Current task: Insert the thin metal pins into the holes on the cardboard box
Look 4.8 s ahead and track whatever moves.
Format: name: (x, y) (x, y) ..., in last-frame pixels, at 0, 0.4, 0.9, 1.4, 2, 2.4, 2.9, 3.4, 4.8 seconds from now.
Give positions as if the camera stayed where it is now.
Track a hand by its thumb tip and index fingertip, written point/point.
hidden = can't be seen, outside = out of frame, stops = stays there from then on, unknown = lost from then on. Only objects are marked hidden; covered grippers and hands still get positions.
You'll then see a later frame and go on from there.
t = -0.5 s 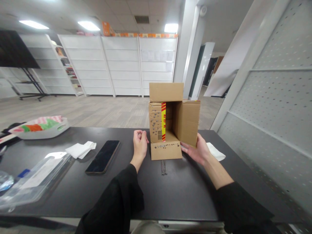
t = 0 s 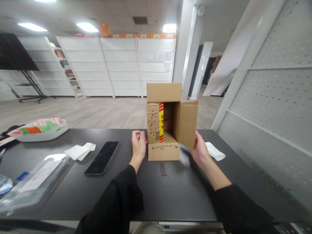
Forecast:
thin metal pin: (161, 168) (161, 168) (161, 168) (161, 168) (162, 168) (166, 144) (164, 145) (163, 145) (163, 148)
right hand: (195, 130)/(188, 131) (176, 158)/(173, 156) (167, 176)/(158, 166) (165, 176)/(158, 167) (161, 162)/(159, 165) (171, 144)/(168, 144) (168, 145)/(164, 145) (166, 146)/(162, 145) (166, 148)/(164, 150)

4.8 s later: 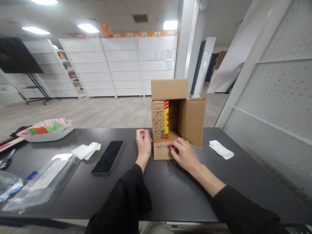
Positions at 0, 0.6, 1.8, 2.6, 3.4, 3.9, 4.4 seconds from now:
thin metal pin: (169, 168) (169, 168) hidden hidden (174, 143) (171, 144) (170, 145)
right hand: (172, 147)/(170, 148) (172, 147)/(170, 148) (164, 173)/(162, 166) (163, 168)/(162, 167) (177, 141)/(175, 143) (176, 142)/(173, 144) (172, 144)/(171, 145)

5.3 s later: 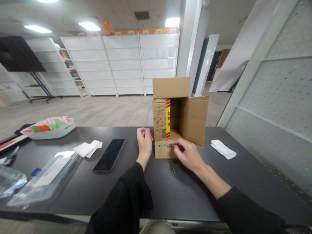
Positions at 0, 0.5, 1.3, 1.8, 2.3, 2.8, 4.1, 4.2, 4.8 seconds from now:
thin metal pin: (173, 167) (173, 167) hidden hidden hidden hidden (175, 143) stops
right hand: (176, 147)/(172, 147) (176, 147)/(171, 147) (173, 164)/(165, 161) (168, 169)/(165, 165) (164, 176)/(164, 167) (164, 171)/(164, 168) (179, 141)/(176, 143) (178, 141)/(176, 143) (175, 142)/(173, 144)

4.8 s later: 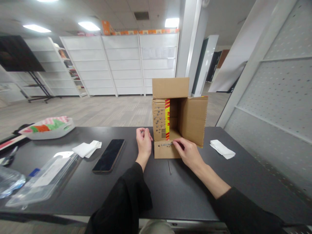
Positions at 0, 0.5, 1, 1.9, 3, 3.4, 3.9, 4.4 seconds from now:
thin metal pin: (170, 168) (170, 168) (170, 168) hidden (177, 142) stops
right hand: (174, 142)/(173, 144) (175, 145)/(174, 148) (174, 145)/(173, 148) (173, 168)/(167, 171) (179, 144)/(178, 141) (181, 141)/(180, 140) (180, 142)/(178, 143) (181, 145)/(178, 145)

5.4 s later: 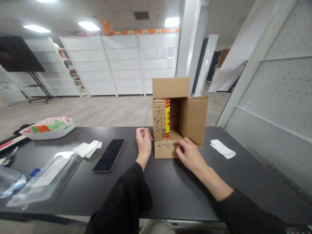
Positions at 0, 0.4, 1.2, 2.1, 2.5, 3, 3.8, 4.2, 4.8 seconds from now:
left hand: (148, 128)/(145, 131) (148, 128)/(145, 131) (148, 129)/(145, 131) (148, 128)/(145, 131) (148, 128)/(145, 131) (147, 130)/(144, 133) (148, 138)/(145, 141) (149, 144)/(146, 147) (155, 155)/(154, 156)
right hand: (179, 147)/(175, 146) (178, 148)/(173, 146) (180, 146)/(176, 146) (164, 158)/(161, 155) (164, 157)/(161, 153) (168, 153)/(165, 150) (168, 151)/(164, 147) (161, 150)/(158, 147) (162, 150)/(159, 148)

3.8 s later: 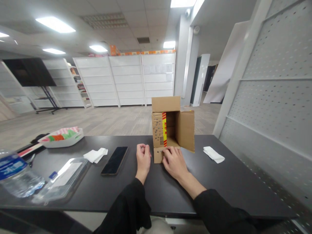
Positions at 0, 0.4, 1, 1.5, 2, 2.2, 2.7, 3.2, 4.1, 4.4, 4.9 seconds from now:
left hand: (148, 145)/(146, 148) (149, 150)/(147, 153) (155, 160)/(154, 161) (156, 160)/(155, 162) (156, 161)/(157, 162) (159, 160)/(158, 162) (154, 142)/(154, 143) (153, 140)/(152, 140) (155, 144)/(155, 142) stops
right hand: (166, 156)/(163, 153) (160, 155)/(157, 153) (160, 156)/(158, 154) (161, 155)/(159, 153) stops

